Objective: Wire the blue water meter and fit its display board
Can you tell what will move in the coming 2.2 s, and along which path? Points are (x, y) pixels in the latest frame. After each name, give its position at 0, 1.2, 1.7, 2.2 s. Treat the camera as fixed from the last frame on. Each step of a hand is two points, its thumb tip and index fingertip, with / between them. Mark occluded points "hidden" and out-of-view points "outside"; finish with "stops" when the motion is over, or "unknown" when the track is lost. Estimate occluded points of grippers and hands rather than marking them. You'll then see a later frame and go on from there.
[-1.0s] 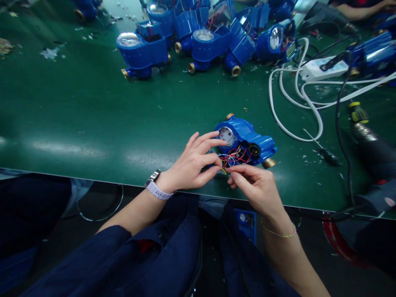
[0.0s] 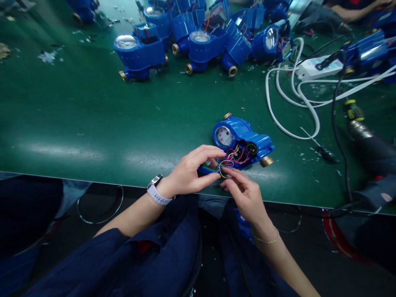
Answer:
green display board in blue holder: (207, 170) (213, 167) (219, 166) (219, 166)
left hand: (218, 174)/(226, 157) (221, 184)/(220, 150) (227, 186)/(229, 150) (227, 186)/(230, 151)
right hand: (224, 179)/(219, 169) (232, 172)/(234, 174) (243, 173)/(245, 173) (247, 172)/(242, 173)

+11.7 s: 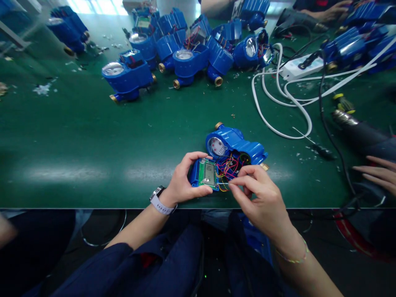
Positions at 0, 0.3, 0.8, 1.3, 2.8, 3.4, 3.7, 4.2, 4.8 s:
left hand: (213, 193)/(206, 157) (209, 188)/(203, 154) (210, 190)/(204, 155) (213, 191)/(206, 156) (213, 190)/(206, 156) (213, 185)/(207, 157) (211, 184)/(207, 156) (210, 183)/(205, 155) (216, 203)/(210, 160)
right hand: (234, 182)/(230, 187) (240, 186)/(234, 184) (231, 183)/(224, 186) (230, 184)/(223, 186) (230, 186)/(228, 189) (223, 186)/(225, 187) (224, 186)/(225, 189) (237, 180)/(237, 186) (226, 185)/(223, 190)

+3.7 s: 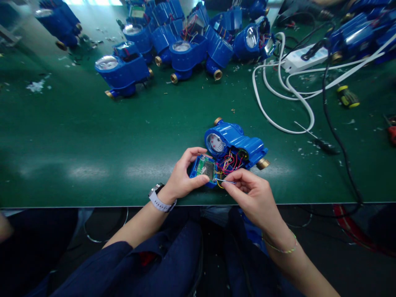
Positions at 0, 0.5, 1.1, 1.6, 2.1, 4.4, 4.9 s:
green display board in blue holder: (205, 169) (204, 168) (207, 174) (206, 174) (207, 174) (215, 160) (231, 149)
left hand: (210, 181)/(206, 152) (209, 180)/(204, 151) (215, 200)/(209, 157) (215, 200)/(208, 156) (216, 202)/(209, 157) (239, 190)/(227, 138) unknown
right hand: (223, 182)/(224, 185) (237, 177)/(237, 183) (226, 182)/(223, 187) (228, 185)/(223, 185) (230, 185)/(224, 187) unknown

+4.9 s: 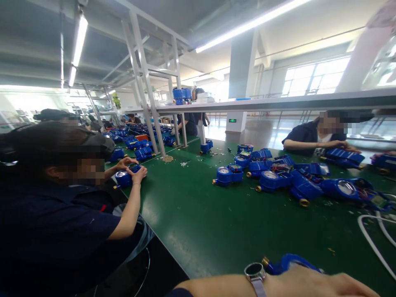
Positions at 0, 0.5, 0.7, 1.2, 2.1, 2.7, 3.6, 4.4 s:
blue water meter: (296, 266) (296, 266) (296, 266) (296, 266) outside outside outside outside
green display board in blue holder: outside outside (354, 296) outside outside outside outside hidden

